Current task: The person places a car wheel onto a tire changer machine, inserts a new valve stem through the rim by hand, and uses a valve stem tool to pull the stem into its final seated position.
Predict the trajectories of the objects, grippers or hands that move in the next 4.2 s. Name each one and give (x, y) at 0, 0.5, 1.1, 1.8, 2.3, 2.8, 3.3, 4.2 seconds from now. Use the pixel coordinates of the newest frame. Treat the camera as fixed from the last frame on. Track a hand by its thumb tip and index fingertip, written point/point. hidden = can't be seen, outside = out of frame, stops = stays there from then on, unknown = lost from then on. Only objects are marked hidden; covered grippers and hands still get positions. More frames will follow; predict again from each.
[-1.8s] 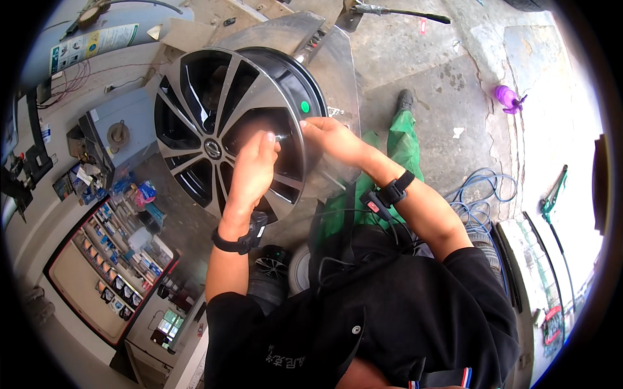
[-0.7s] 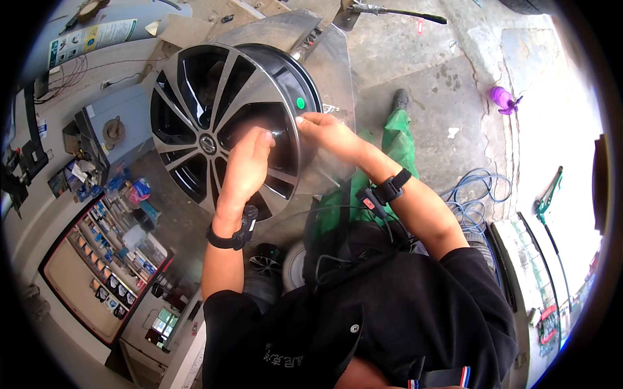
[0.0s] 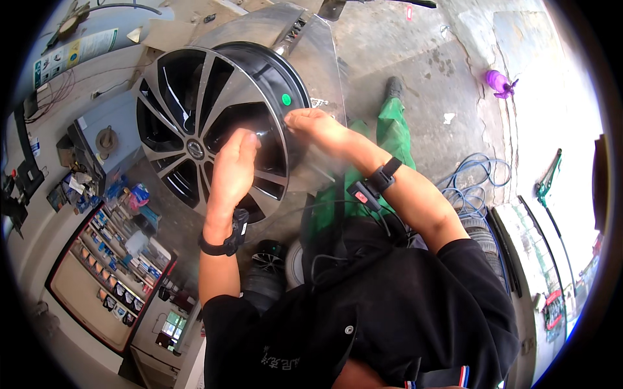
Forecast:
silver metal valve stem puller rod: (240, 175) (248, 199) (291, 203) (315, 205) (330, 148) (323, 124) (337, 160) (330, 153)
left hand: (252, 134)/(256, 147) (252, 133)/(263, 145) (259, 144)/(272, 143) (269, 178)/(267, 166) (275, 181)/(270, 175) (278, 180)/(270, 179) (387, 158)/(388, 163) (419, 151)/(426, 152)
right hand: (285, 119)/(292, 131) (295, 126)/(293, 138) (297, 213)/(299, 211) (321, 201)/(318, 195) (342, 134)/(344, 138) (344, 117)/(351, 117) (339, 159)/(344, 153) (400, 116)/(401, 122)

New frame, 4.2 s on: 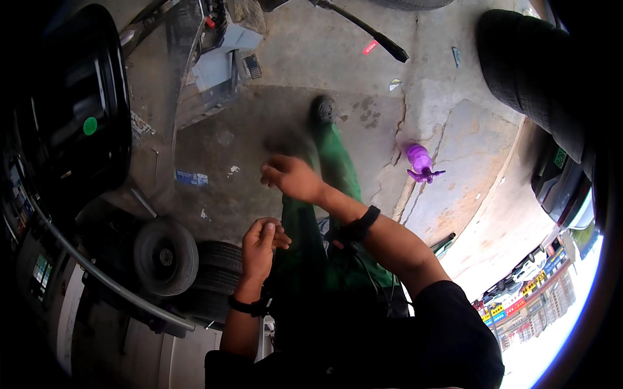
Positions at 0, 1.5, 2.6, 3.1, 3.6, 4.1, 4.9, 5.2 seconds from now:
left hand: (270, 221)/(280, 223) (274, 326)/(265, 322) (199, 346)/(196, 339) (104, 315)/(103, 307) (43, 251)/(44, 244) (25, 219)/(25, 213) unknown
right hand: (265, 169)/(266, 174) (271, 320)/(272, 315) (119, 313)/(117, 306) (56, 281)/(62, 276) (31, 237)/(35, 232) (29, 216)/(31, 215) unknown

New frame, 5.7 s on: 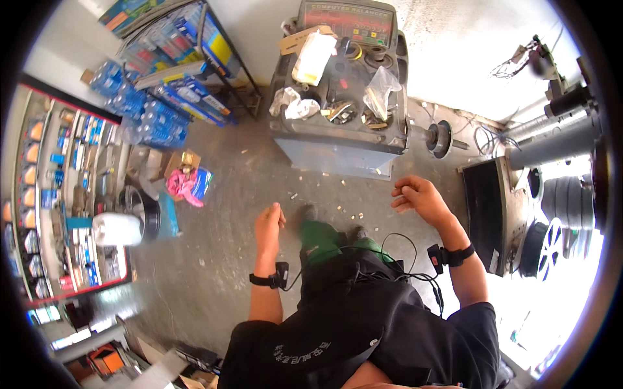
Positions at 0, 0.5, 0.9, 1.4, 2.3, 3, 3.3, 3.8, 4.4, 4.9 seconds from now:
white and yellowish plastic packet: (313, 57) (313, 57) (314, 51) (282, 13) (407, 213) (474, 306) (472, 342) (490, 351) (517, 341) (526, 344)
left hand: (276, 205)/(282, 218) (309, 95)/(295, 85) (315, 70)/(304, 69) (270, 27)/(275, 21) (371, 229)/(386, 216) (454, 289)/(465, 285) (454, 330)/(469, 330) (482, 339)/(479, 337) (511, 333)/(508, 331) (521, 336)/(520, 335)
right hand: (404, 189)/(396, 188) (433, 212)/(424, 215) (438, 262)/(431, 260) (441, 269)/(437, 265) (397, 226)/(401, 214) (454, 298)/(450, 287) (467, 326)/(458, 319) (486, 343)/(484, 338) (515, 337)/(513, 334) (526, 341)/(520, 341)

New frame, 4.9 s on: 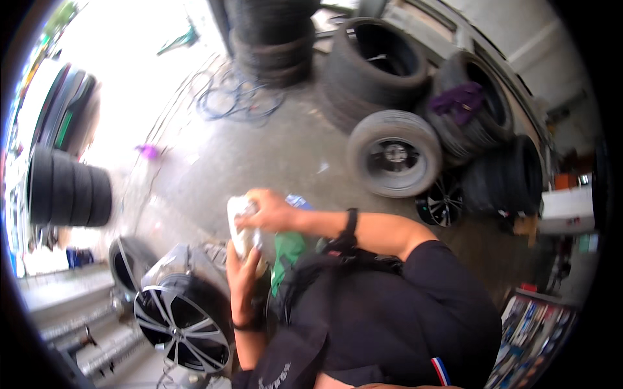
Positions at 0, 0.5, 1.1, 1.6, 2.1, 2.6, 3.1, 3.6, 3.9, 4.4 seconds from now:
white and yellowish plastic packet: (244, 228) (197, 152) (137, 132) (118, 160) (114, 185) (114, 193) (118, 212) (128, 223) (132, 212) (128, 210)
left hand: (255, 248)/(248, 235) (208, 175)/(194, 160) (145, 140)/(139, 141) (121, 164)/(124, 167) (114, 189)/(117, 191) (113, 193)/(117, 195) (119, 211)/(122, 213) (126, 222)/(132, 223) (127, 211)/(135, 209) (122, 208)/(130, 207)
right hand: (237, 222)/(246, 211) (189, 148)/(198, 143) (129, 121)/(136, 122) (110, 152)/(113, 153) (106, 178)/(107, 183) (101, 194)/(105, 194) (97, 216)/(101, 215) (127, 253)/(131, 252) (160, 263)/(164, 263) (180, 267)/(186, 270)

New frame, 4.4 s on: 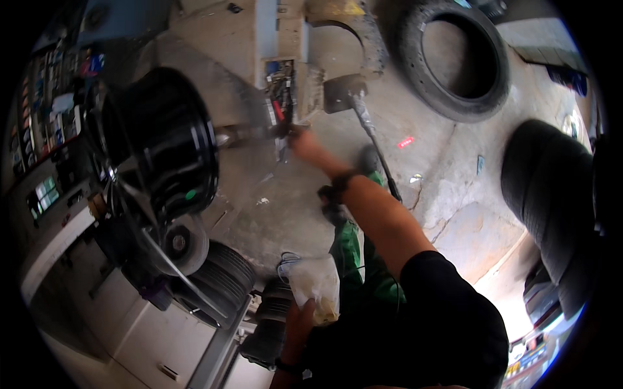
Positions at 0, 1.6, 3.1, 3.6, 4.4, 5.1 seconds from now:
white and yellowish plastic packet: (315, 289) (173, 364) (94, 291) (66, 253) (40, 176) (34, 100)
left hand: (312, 302)/(310, 291) (191, 337)/(186, 332) (117, 274)/(115, 270) (86, 235)/(86, 229) (58, 171)/(60, 168) (48, 126)/(51, 122)
right hand: (288, 138)/(287, 127) (166, 325)/(158, 317) (102, 272)/(98, 261) (75, 226)/(74, 219) (48, 166)/(50, 158) (52, 80)/(55, 77)

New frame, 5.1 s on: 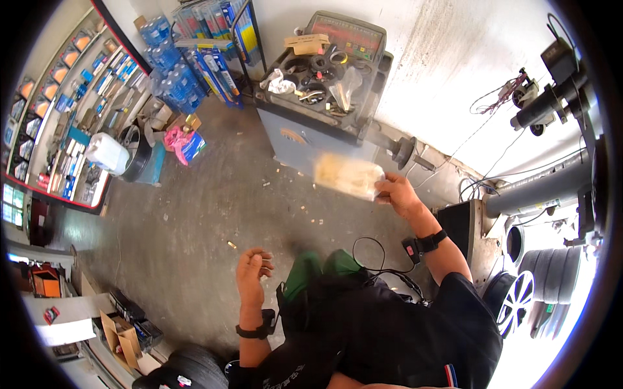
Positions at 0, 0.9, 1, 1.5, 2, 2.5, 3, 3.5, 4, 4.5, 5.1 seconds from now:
white and yellowish plastic packet: (349, 176) (306, 78) (306, 78) hidden hidden hidden hidden hidden hidden hidden hidden
yellow valve stem tool: hidden hidden hidden hidden hidden hidden (107, 333) (109, 333) (112, 332) (112, 372) outside
left hand: (257, 256)/(262, 250) (197, 280)/(200, 276) (202, 298)/(205, 293) (196, 352)/(196, 349) (229, 362)/(228, 360) (200, 366)/(200, 362) outside outside outside (132, 385)/(134, 384) outside
right hand: (377, 183)/(372, 180) (249, 117)/(248, 121) (226, 127)/(226, 131) (131, 199)/(132, 200) (97, 247)/(98, 247) (89, 286)/(90, 286) (99, 313)/(101, 313) (124, 322)/(125, 320) (110, 321)/(110, 320) (105, 356)/(106, 352) outside

